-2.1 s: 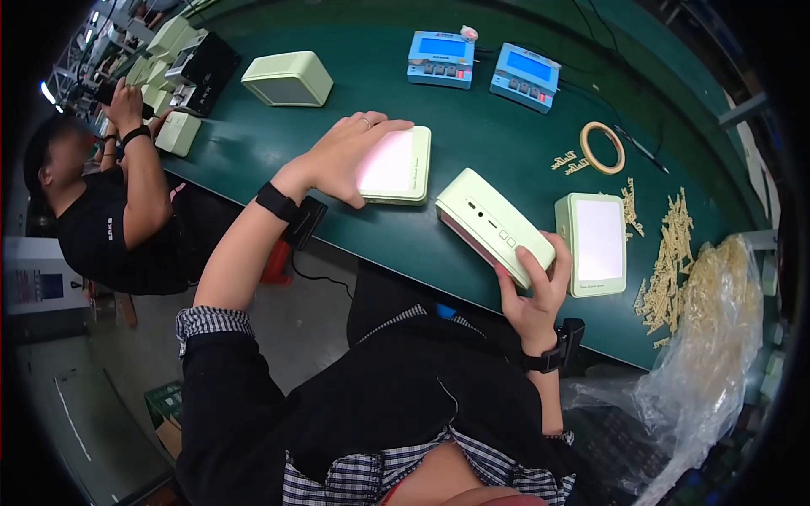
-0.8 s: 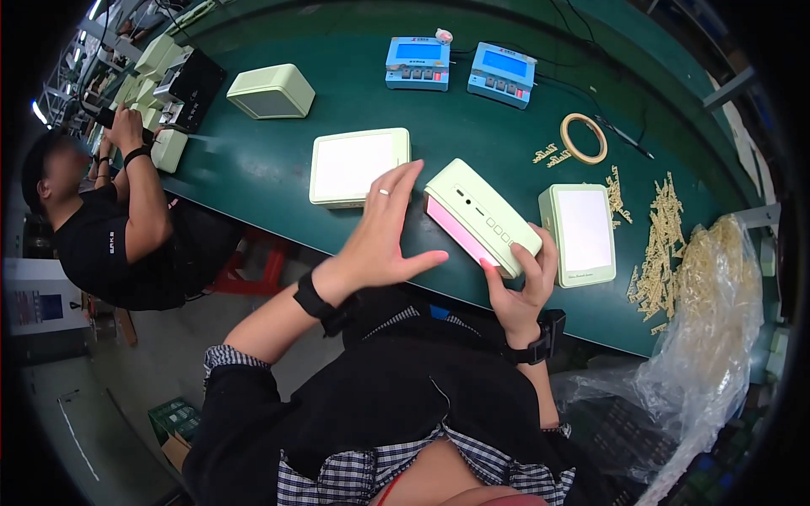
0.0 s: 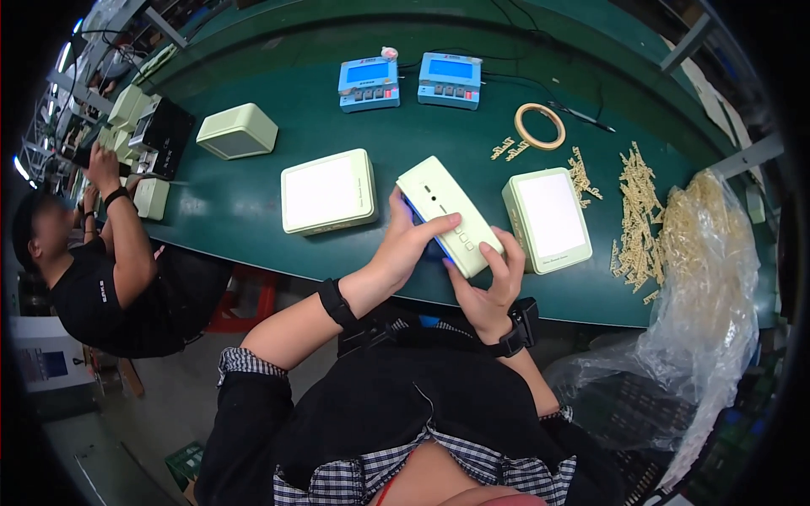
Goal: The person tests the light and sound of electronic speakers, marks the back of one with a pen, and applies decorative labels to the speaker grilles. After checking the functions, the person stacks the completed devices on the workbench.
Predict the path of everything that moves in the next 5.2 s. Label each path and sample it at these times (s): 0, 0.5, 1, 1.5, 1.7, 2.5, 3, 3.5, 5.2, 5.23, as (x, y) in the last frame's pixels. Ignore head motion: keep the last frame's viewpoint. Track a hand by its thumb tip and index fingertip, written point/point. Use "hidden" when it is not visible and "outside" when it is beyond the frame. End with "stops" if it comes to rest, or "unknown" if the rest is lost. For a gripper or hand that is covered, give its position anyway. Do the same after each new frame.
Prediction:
pale green speaker with light panel: (449, 216) (440, 190) (438, 193) (427, 180) (426, 177) (429, 179) (429, 177) (429, 177) (486, 215) (485, 215)
pale green speaker with light panel: (548, 220) (548, 220) (540, 220) (527, 225) (527, 224) (527, 229) (529, 228) (529, 225) (557, 207) (557, 207)
left hand: (455, 216)/(419, 181) (408, 188)/(438, 168) (404, 198)/(440, 172) (381, 175)/(415, 150) (381, 175)/(416, 149) (392, 178)/(434, 160) (389, 175)/(430, 155) (388, 174)/(427, 154) (487, 231)/(451, 181) (472, 217)/(433, 165)
right hand: (451, 260)/(480, 245) (469, 252)/(534, 219) (527, 249)/(582, 228) (518, 260)/(550, 243) (519, 261)/(549, 243) (519, 265)/(554, 252) (520, 262)/(558, 255) (520, 261)/(561, 250) (553, 239)/(564, 216) (553, 239)/(563, 216)

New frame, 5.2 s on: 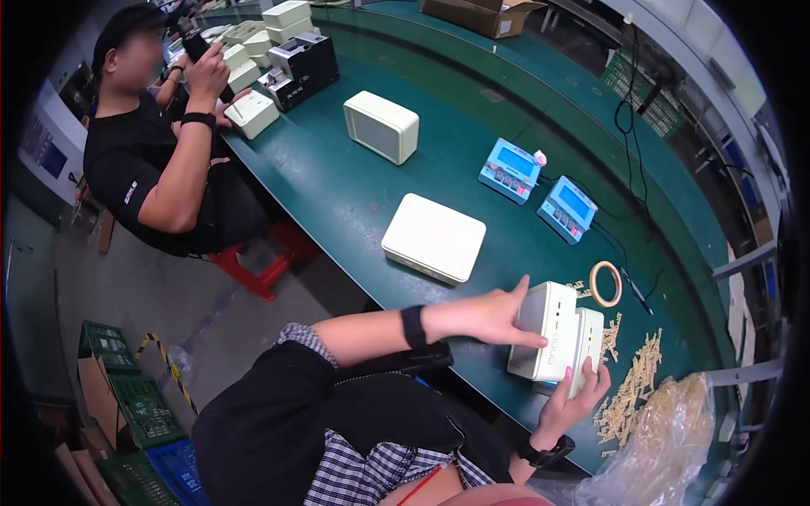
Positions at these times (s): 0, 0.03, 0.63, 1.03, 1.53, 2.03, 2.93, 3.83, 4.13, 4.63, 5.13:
pale green speaker with light panel: (542, 331) (541, 331) (541, 331) (541, 331) (541, 331) (541, 331) (540, 328) (684, 292) (678, 280) (700, 302) (700, 302)
pale green speaker with light panel: (585, 350) (585, 350) (578, 351) (579, 348) (582, 351) (581, 347) (583, 321) (701, 277) (692, 269) (703, 322) (703, 322)
pale green speaker with light panel: (381, 126) (381, 126) (370, 133) (371, 132) (375, 133) (374, 132) (457, 325) (487, 314) (488, 314) (476, 313) (485, 308)
left hand: (539, 345)/(524, 289) (536, 329)/(522, 270) (388, 136)/(386, 100) (385, 133)/(368, 93) (389, 136)/(373, 96) (387, 131)/(369, 93) (430, 334)/(497, 306) (463, 321)/(512, 281) (460, 326)/(513, 287) (456, 330)/(506, 295) (459, 326)/(506, 290)
right hand: (571, 372)/(587, 360) (571, 372)/(587, 360) (563, 371)/(581, 359) (564, 370)/(581, 356) (566, 373)/(582, 361) (563, 375)/(586, 358) (537, 357)/(592, 311) (693, 276)/(714, 288) (685, 271)/(703, 271) (637, 290)/(649, 275) (745, 267)/(761, 269)

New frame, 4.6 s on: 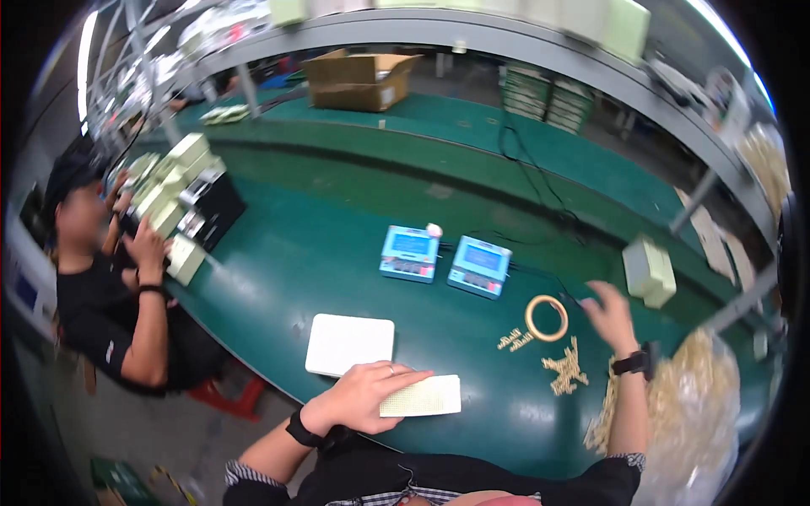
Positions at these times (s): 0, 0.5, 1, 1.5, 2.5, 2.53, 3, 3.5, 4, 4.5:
pale green speaker with light panel: (415, 396) (421, 391) (418, 392) (419, 389) (419, 385) (419, 385) (417, 394) (421, 388) (446, 405) (444, 407)
black smartphone: hidden hidden (739, 153) (746, 182) (743, 185) (744, 184) (749, 166) hidden hidden hidden
right hand: (589, 302)/(596, 281) (691, 225)/(711, 213) (731, 160)/(747, 172) (721, 206)/(752, 204) (720, 209)/(759, 197) (719, 209)/(759, 197) (744, 170)/(755, 178) unknown

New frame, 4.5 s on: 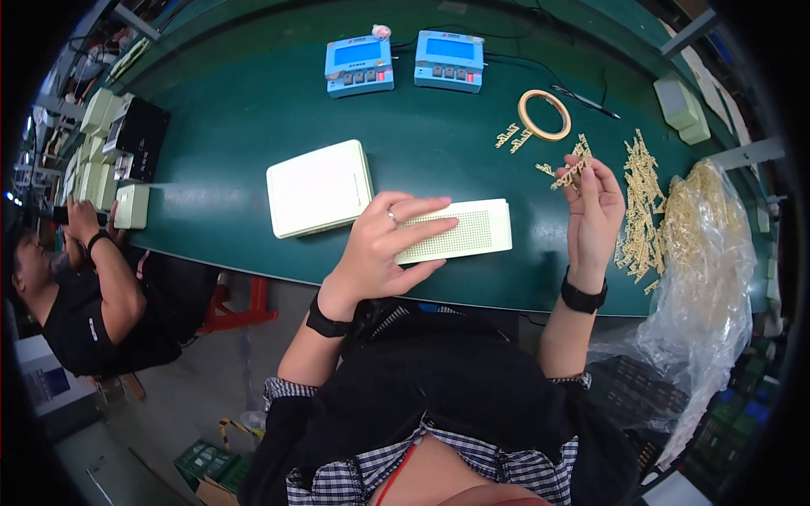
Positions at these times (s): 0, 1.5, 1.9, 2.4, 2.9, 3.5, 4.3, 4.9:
pale green speaker with light panel: (319, 188) (319, 188) (319, 188) (319, 188) (319, 188) (319, 188) (341, 127) (332, 124)
pale green speaker with light panel: (452, 230) (440, 221) (445, 220) (452, 221) (459, 218) (462, 252) (445, 221) (459, 141)
gold decorative label: (570, 172) (438, 223) (449, 222) (454, 228) (463, 227) hidden hidden hidden
left hand: (436, 261)/(452, 223) (381, 198)/(383, 184) (433, 221)/(433, 189) (439, 225)/(433, 199) (453, 228)/(439, 208) (448, 275)/(450, 247) (341, 168)/(313, 116) (192, 145)/(167, 140)
right hand: (578, 171)/(577, 155) (455, 240)/(440, 220) (460, 256)/(453, 211) (462, 220)/(471, 187) (473, 217)/(487, 180) (478, 282)/(485, 214) (461, 256)/(453, 178) (464, 170)/(455, 97)

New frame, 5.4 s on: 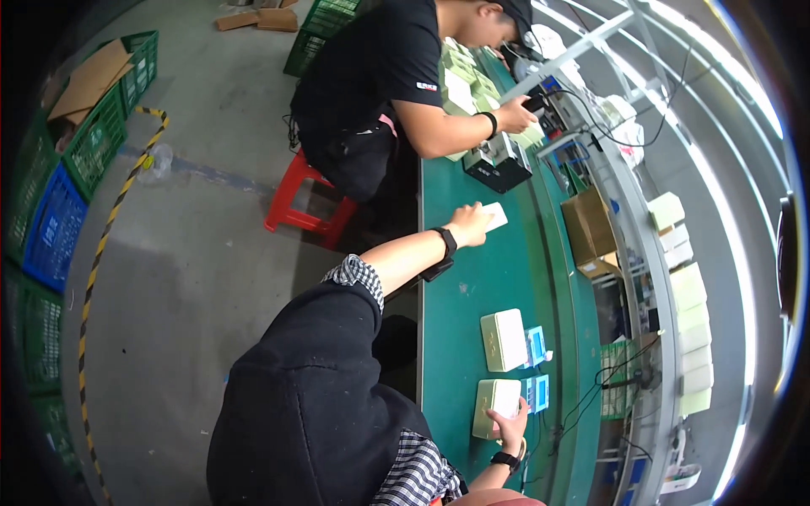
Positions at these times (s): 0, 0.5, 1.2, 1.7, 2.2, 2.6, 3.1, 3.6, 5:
pale green speaker with light panel: (497, 409) (495, 411) (493, 404) (514, 412) (519, 429) (521, 381) (501, 145) (403, 273) (442, 316)
pale green speaker with light panel: (486, 219) (469, 357) (466, 426) (460, 426) (470, 436) (477, 443) stops
left hand: (478, 231)/(491, 215) (452, 353)/(487, 349) (444, 413)/(472, 429) (443, 415)/(471, 428) (488, 435)/(550, 395) (513, 347)/(558, 327) (462, 174)/(519, 202) (402, 254)/(403, 258) (447, 297)/(450, 289)
right hand: (487, 414)/(519, 397) (484, 415)/(516, 399) (467, 420)/(499, 409) (502, 434)/(528, 426) (498, 463)/(537, 455) (531, 469)/(561, 430) (533, 489)/(545, 465) (519, 488)/(524, 473) (478, 452)/(506, 443)

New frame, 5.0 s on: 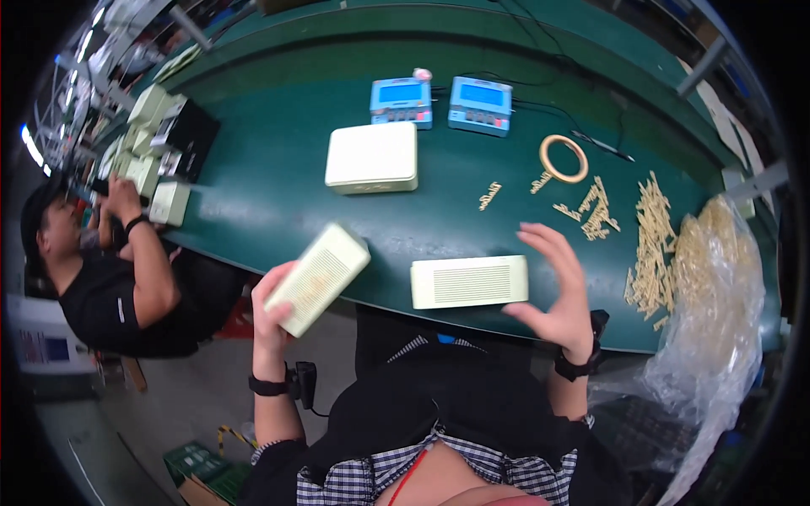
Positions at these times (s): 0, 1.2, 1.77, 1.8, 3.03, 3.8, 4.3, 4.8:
pale green speaker with light panel: (316, 280) (425, 249) (430, 249) (429, 249) (428, 256) hidden hidden hidden
roll of masking tape: (563, 158) (562, 165) (536, 204) (532, 206) (511, 212) (571, 212) (536, 214) (512, 214)
left hand: (280, 301)/(288, 260) (428, 288)/(425, 232) (434, 290)/(436, 206) (434, 289)/(435, 205) (431, 286)/(433, 212) unknown
right hand: (507, 306)/(524, 236) (563, 180)/(566, 171) (542, 246)/(543, 232) (539, 250)/(539, 234) (521, 257)/(525, 224) (554, 249)/(577, 210) (540, 250)/(558, 203) (506, 256)/(524, 206)

